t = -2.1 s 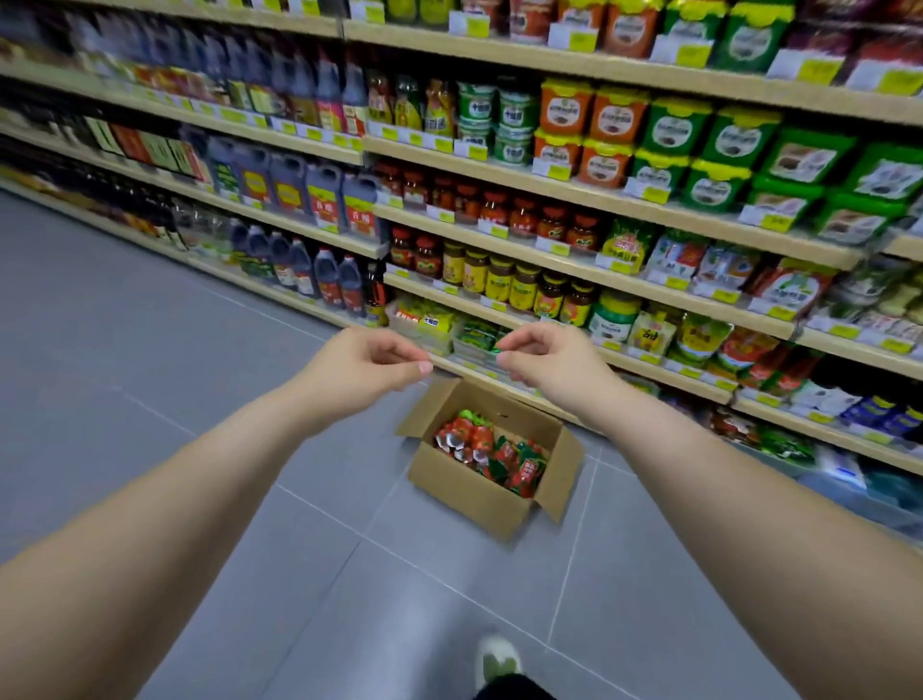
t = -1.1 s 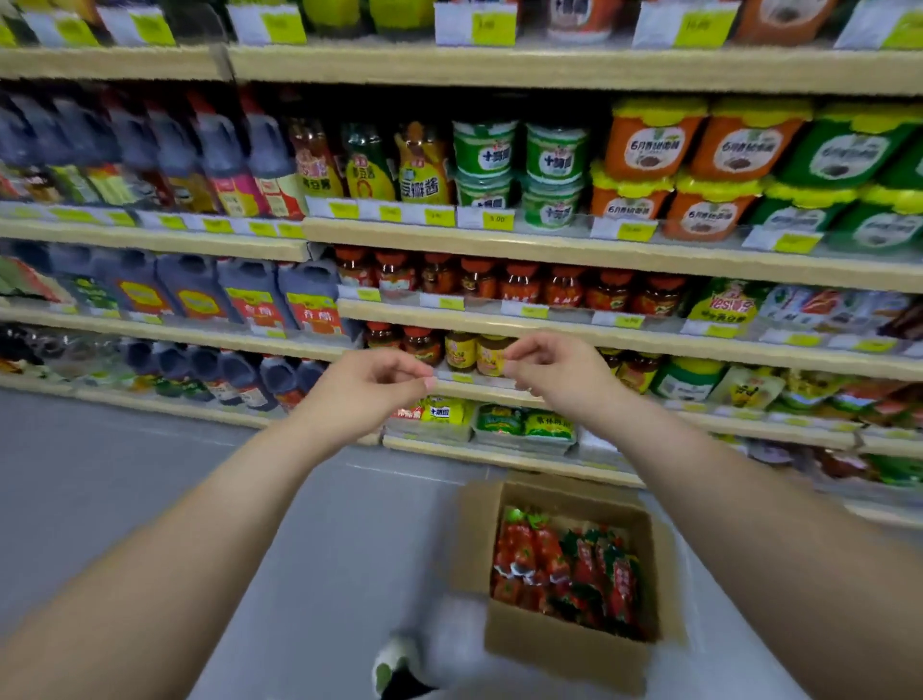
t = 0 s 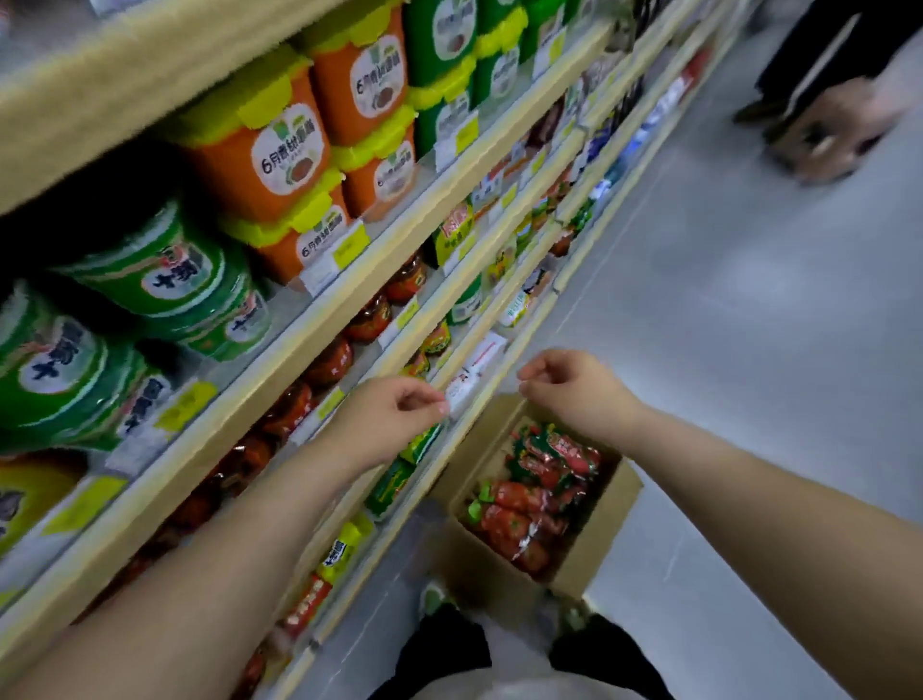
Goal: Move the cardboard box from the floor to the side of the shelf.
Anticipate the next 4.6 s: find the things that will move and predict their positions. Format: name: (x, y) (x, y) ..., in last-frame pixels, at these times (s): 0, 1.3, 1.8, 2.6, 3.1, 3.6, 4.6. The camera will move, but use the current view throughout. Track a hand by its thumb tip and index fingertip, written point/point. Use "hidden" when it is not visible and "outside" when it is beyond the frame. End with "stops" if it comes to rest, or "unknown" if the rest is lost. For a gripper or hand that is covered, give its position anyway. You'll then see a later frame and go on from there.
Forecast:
open cardboard box: (531, 502) (527, 493) (530, 491) (558, 530) (601, 553) (631, 444) (703, 278)
left hand: (449, 404)/(448, 401) (483, 491)/(474, 458) (485, 471)/(476, 455) (505, 488)/(504, 473) (533, 498)/(526, 473) (570, 362)/(566, 346) (662, 205)/(643, 199)
right hand: (520, 382)/(520, 381) (555, 539)/(584, 534) (567, 538)/(571, 530) (630, 611)/(627, 592) (760, 697)/(750, 664) (777, 521)/(771, 503) (846, 268)/(837, 260)

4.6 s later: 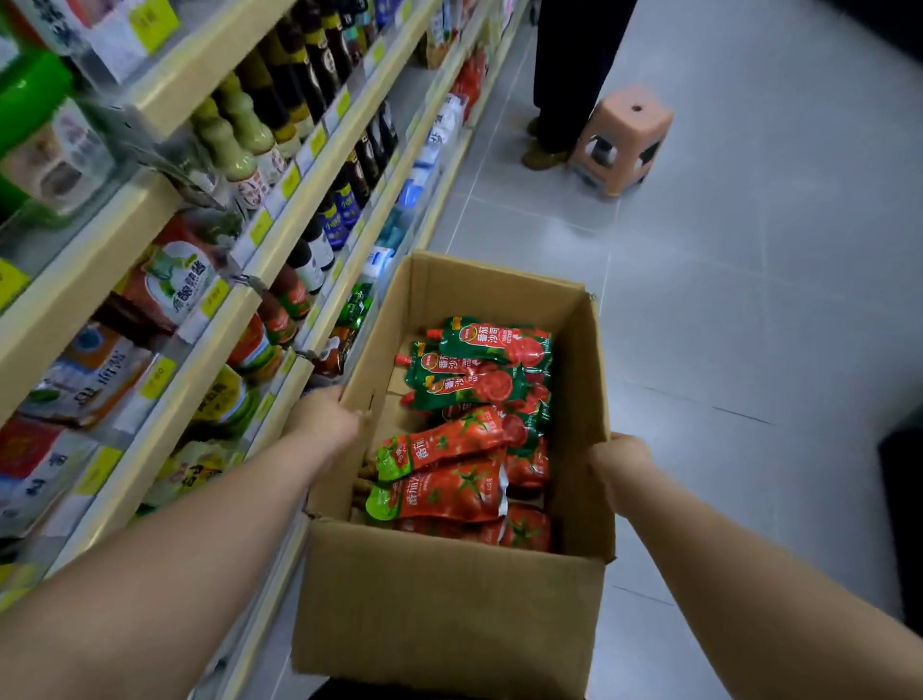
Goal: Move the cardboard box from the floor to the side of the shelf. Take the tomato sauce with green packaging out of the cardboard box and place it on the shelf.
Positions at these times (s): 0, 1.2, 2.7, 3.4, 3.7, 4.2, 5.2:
open cardboard box: (464, 440) (472, 351) (454, 370) stops
left hand: (360, 406)/(343, 385) (421, 328)/(415, 322) (472, 240)/(474, 236) (648, 194)/(650, 190) (632, 139)/(641, 131) (584, 31)/(587, 29) (550, 121)/(559, 109)
right hand: (595, 462)/(585, 448) (531, 356)/(526, 350) (554, 254)/(546, 257) (748, 181)/(733, 176) (714, 122)/(705, 116) (644, 14)/(631, 18) (546, 81)/(538, 92)

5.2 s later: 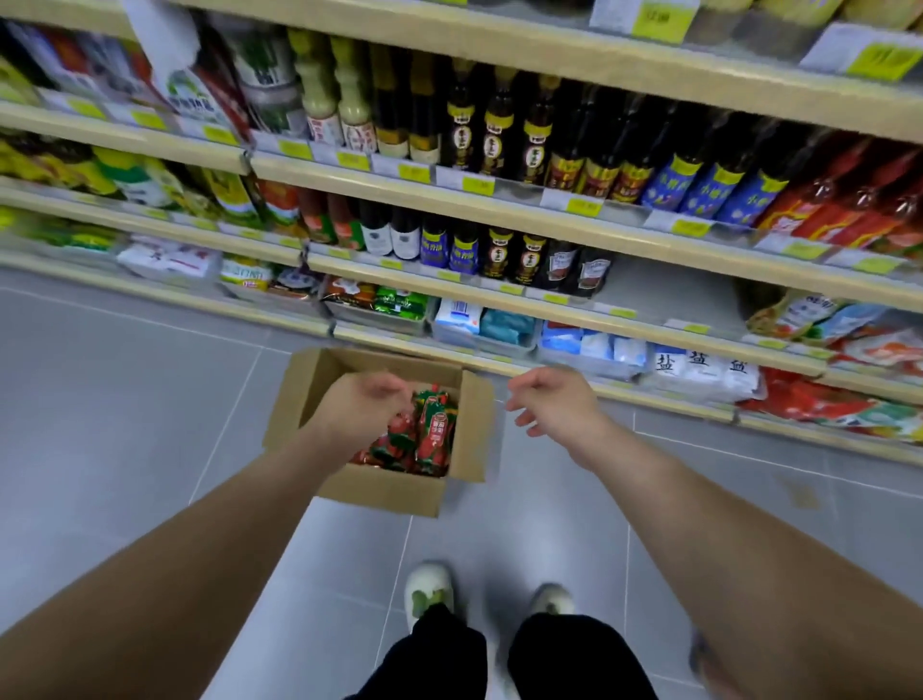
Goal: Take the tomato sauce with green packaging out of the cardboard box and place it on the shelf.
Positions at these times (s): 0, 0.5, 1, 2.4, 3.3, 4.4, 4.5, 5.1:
green tomato sauce pouch: (436, 433) (436, 433) (436, 433) (436, 434) (558, 381) (739, 304) (741, 297) (749, 290)
left hand: (409, 393)/(418, 400) (426, 381)/(429, 382) (424, 409)/(423, 405) (449, 451)/(424, 443) (551, 413)/(546, 384) (717, 308)/(714, 302) (717, 305)/(715, 297) (714, 309)/(716, 284)
right hand: (518, 394)/(508, 389) (509, 347)/(499, 346) (472, 380)/(468, 379) (445, 428)/(428, 415) (548, 398)/(556, 389) (727, 314)/(739, 306) (726, 312)/(739, 303) (724, 316)/(731, 306)

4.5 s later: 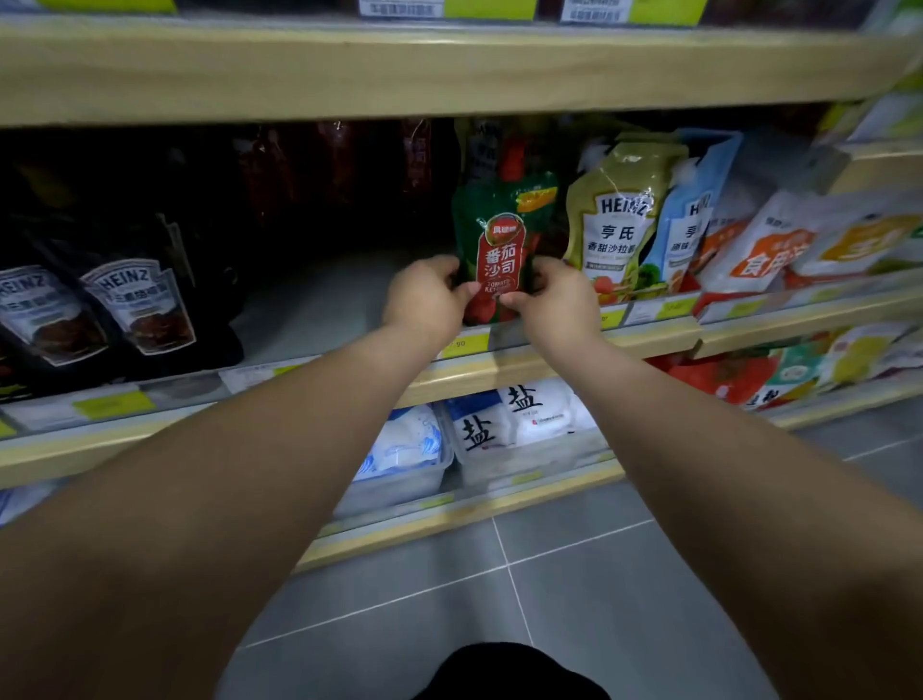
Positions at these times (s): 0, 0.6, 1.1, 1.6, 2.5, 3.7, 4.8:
green tomato sauce pouch: (502, 242) (505, 221) (503, 210) (503, 231) stops
green tomato sauce pouch: hidden hidden hidden hidden outside outside (295, 353)
left hand: (476, 279)/(469, 270) (480, 293)/(464, 251) (476, 284)/(460, 225) (244, 478)/(261, 432) outside outside (297, 399)/(274, 351)
right hand: (502, 288)/(517, 268) (503, 297)/(506, 277) (503, 297)/(499, 271) (314, 480)/(312, 442) outside outside (358, 406)/(370, 345)

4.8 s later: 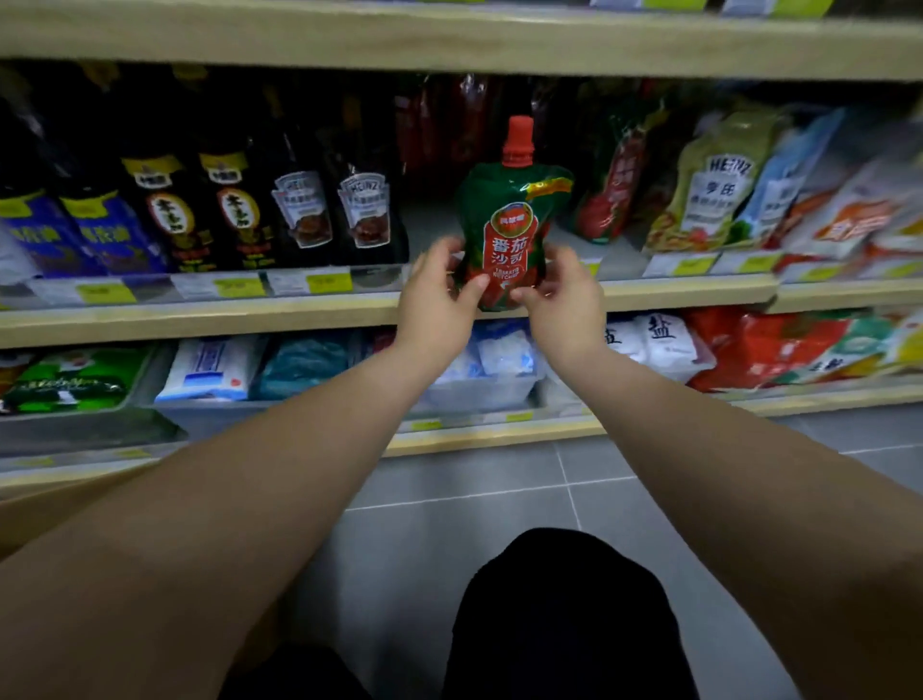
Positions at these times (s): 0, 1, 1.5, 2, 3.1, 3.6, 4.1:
green tomato sauce pouch: (509, 231) (641, 186) (637, 176) (633, 171) (621, 202) stops
green tomato sauce pouch: hidden hidden hidden hidden hidden (150, 580) (179, 573)
left hand: (483, 276)/(467, 243) (614, 220)/(598, 200) (599, 226)/(605, 210) (595, 234)/(597, 207) (248, 466)/(252, 432) (131, 623)/(136, 607) (154, 622)/(156, 611)
right hand: (515, 292)/(528, 249) (634, 233)/(654, 220) (641, 235)/(627, 229) (628, 238)/(615, 225) (304, 471)/(298, 451) (138, 603)/(151, 591) (177, 589)/(194, 590)

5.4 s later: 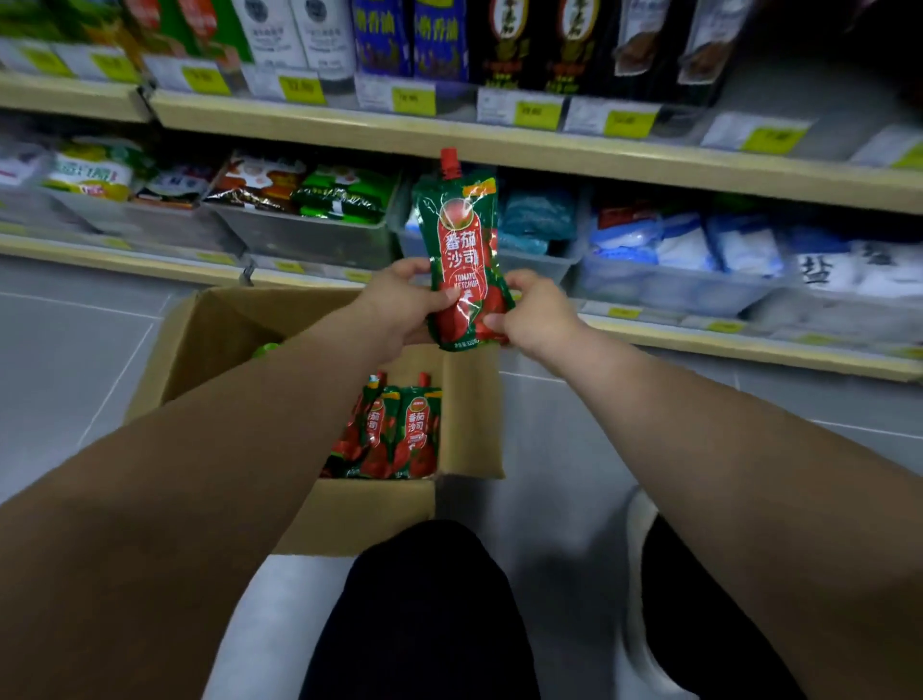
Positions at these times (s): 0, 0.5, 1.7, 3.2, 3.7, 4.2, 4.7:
green tomato sauce pouch: (461, 260) (780, 131) outside hidden hidden hidden hidden
left hand: (460, 294)/(444, 270) (754, 196)/(736, 156) outside (476, 346)/(482, 317) (353, 438)/(348, 438) (341, 445)/(334, 442) (340, 420)/(333, 432)
right hand: (477, 323)/(491, 285) (750, 243)/(782, 194) outside (526, 330)/(525, 317) (392, 421)/(394, 418) (367, 436)/(363, 444) (350, 425)/(366, 428)

